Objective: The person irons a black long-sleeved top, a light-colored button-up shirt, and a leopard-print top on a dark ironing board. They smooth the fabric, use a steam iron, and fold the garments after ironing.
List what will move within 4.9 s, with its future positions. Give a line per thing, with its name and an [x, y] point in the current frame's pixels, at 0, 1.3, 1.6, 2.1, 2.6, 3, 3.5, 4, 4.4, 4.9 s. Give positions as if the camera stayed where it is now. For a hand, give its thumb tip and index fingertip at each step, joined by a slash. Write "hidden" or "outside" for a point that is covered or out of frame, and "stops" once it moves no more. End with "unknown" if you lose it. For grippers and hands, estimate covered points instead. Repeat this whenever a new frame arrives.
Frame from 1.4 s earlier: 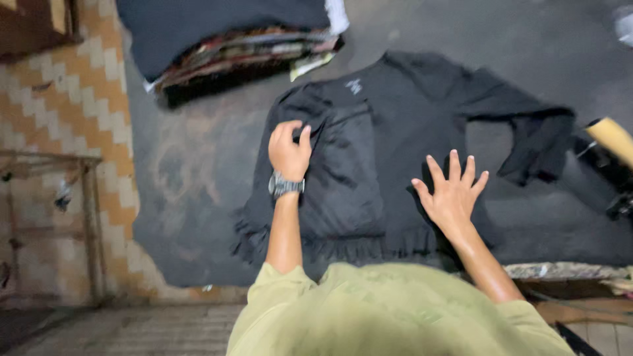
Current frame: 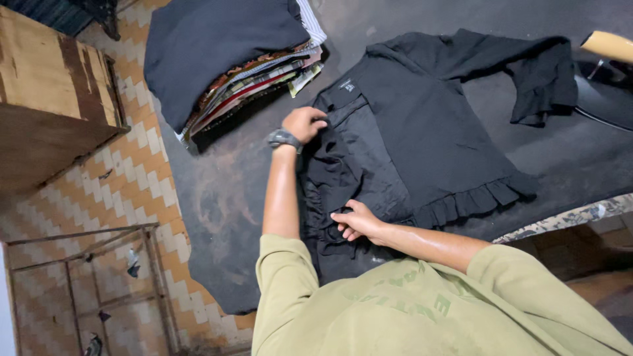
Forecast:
black long-sleeved top with ruffled hem: [405, 143] [400, 147] [404, 142] [406, 144] [411, 144] [394, 156] [400, 146] [393, 151] [391, 143] [392, 142]
left hand: [326, 124]/[325, 116] [309, 84]/[303, 83] [319, 82]/[314, 82] [337, 85]/[333, 83] [355, 90]/[340, 88] [303, 106]/[305, 122] [320, 88]/[312, 95] [316, 82]/[310, 91] [358, 87]/[356, 85] [372, 95]/[361, 81]
right hand: [333, 215]/[338, 212] [383, 215]/[383, 207] [381, 191]/[394, 173] [408, 213]/[411, 215] [420, 218]/[433, 195] [378, 103]/[377, 87] [384, 54]/[402, 42] [370, 80]/[370, 65] [373, 96]/[367, 76] [375, 82]/[369, 63]

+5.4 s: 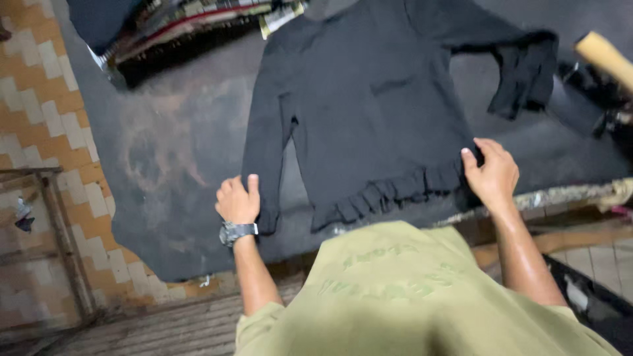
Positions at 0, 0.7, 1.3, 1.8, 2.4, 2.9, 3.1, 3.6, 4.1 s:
black long-sleeved top with ruffled hem: [374, 107] [368, 99] [377, 111] [373, 120] stops
steam iron with wooden handle: [589, 87] [589, 87] [589, 87] [589, 87] [582, 42] [396, 21] [377, 16] [371, 14] [372, 12]
left hand: [256, 174]/[238, 169] [320, 191]/[304, 192] [350, 189]/[329, 181] [418, 192]/[408, 156] [423, 203]/[416, 164] [427, 207]/[422, 174] [428, 152]/[417, 137] [409, 46]/[397, 51] [404, 47]/[397, 51]
right hand: [464, 149]/[475, 139] [454, 136]/[469, 138] [457, 146]/[469, 127] [488, 81]/[496, 65] [605, 30]/[632, 12] [394, 13]/outside [390, 21]/outside [378, 19]/outside [374, 16]/outside

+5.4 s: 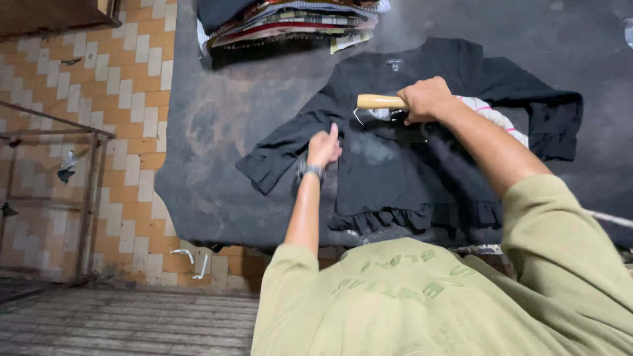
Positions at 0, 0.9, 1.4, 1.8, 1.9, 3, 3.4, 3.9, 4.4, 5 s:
black long-sleeved top with ruffled hem: [413, 138] [413, 138] [413, 138] [413, 138] [413, 138] [413, 138] [407, 144] [408, 141] [411, 139] [398, 141]
steam iron with wooden handle: [396, 117] [400, 105] [488, 121] [497, 197] [507, 184] outside outside outside [560, 101] [439, 82]
left hand: [337, 120]/[336, 139] [306, 136]/[298, 134] [419, 176]/[410, 154] [474, 144]/[472, 130] [552, 128]/[556, 117] [351, 94]/[343, 92] [340, 106]/[329, 102] [337, 110]/[324, 110] [345, 99]/[338, 102] [348, 105]/[339, 105]
right hand: [407, 125]/[406, 106] [399, 119]/[409, 102] [482, 134]/[493, 117] [511, 206]/[518, 187] [512, 188]/[522, 174] [465, 73]/[465, 57] [436, 98]/[439, 79] [597, 84]/outside [560, 94]/[588, 77] [438, 95]/[458, 63]

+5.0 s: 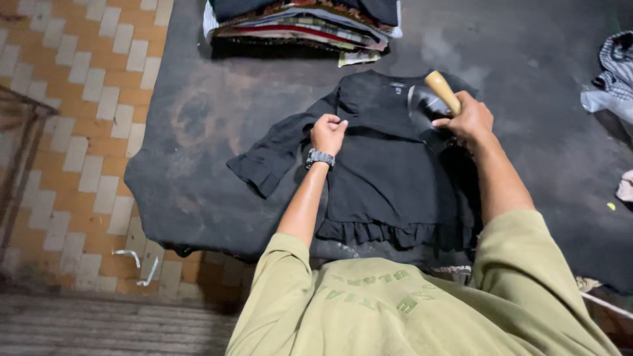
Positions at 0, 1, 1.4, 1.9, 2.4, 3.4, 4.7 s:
steam iron with wooden handle: [437, 111] [466, 117] [468, 117] [408, 117] [478, 118] [553, 142] [553, 142]
left hand: [348, 118]/[338, 117] [371, 109]/[365, 115] [403, 138]/[398, 125] [381, 132]/[379, 129] [268, 178]/[239, 170] [333, 101]/[335, 95] [325, 94]/[321, 94]
right hand: [432, 123]/[452, 97] [470, 116]/[493, 116] [474, 111]/[488, 113] [406, 129]/[423, 110] [479, 138]/[503, 105] [439, 126]/[443, 121] [436, 128]/[440, 133]

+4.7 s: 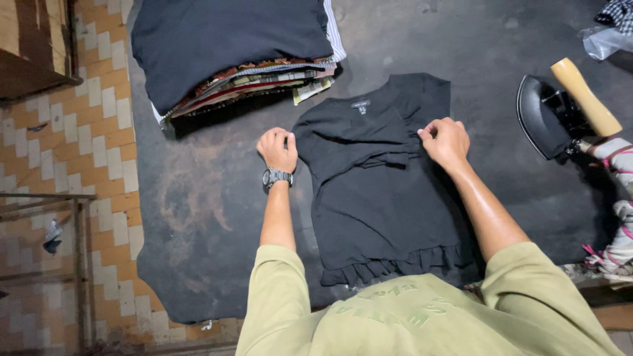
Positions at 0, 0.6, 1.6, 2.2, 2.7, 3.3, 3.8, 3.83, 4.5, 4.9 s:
black long-sleeved top with ruffled hem: [384, 180] [384, 181] [387, 181] [387, 185] [387, 185] [387, 185] [395, 182] [395, 182] [371, 131] [372, 130]
steam iron with wooden handle: [561, 111] [561, 111] [498, 108] [306, 160] [451, 120] [537, 118] stops
left hand: [293, 133]/[290, 134] [296, 130]/[293, 131] [295, 125]/[294, 122] [245, 154]/[245, 142] [261, 152]/[253, 145] [310, 215]/[298, 212] [332, 255]/[322, 246] [331, 253]/[322, 242] [282, 151]/[275, 154] [306, 177]/[301, 180]
right hand: [421, 129]/[428, 132] [396, 134]/[402, 125] [515, 113]/[534, 94] [328, 167]/[288, 137] [456, 134]/[461, 80] [482, 186]/[502, 184] [486, 216]/[498, 213] [488, 213]/[497, 208] [456, 115]/[464, 107] [452, 136]/[462, 130]

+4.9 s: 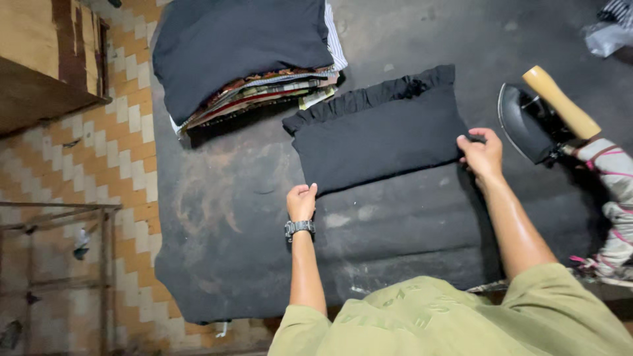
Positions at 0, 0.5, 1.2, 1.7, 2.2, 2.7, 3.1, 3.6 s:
black long-sleeved top with ruffled hem: [378, 135] [383, 145] [391, 176] [386, 185] [389, 196] stops
steam iron with wooden handle: [540, 117] [540, 117] [509, 129] [332, 173] [336, 233] [376, 146] [385, 181] [456, 136]
left hand: [314, 183]/[309, 186] [317, 190]/[301, 186] [326, 222]/[325, 220] [325, 219]/[320, 216] [300, 219]/[294, 219] [328, 218]/[309, 209] stops
right hand: [458, 139]/[468, 133] [479, 147]/[491, 134] [528, 129]/[542, 109] [340, 162]/[339, 150] [352, 207]/[316, 192] [386, 135]/[355, 109] [405, 173]/[369, 146] [473, 130]/[448, 91]

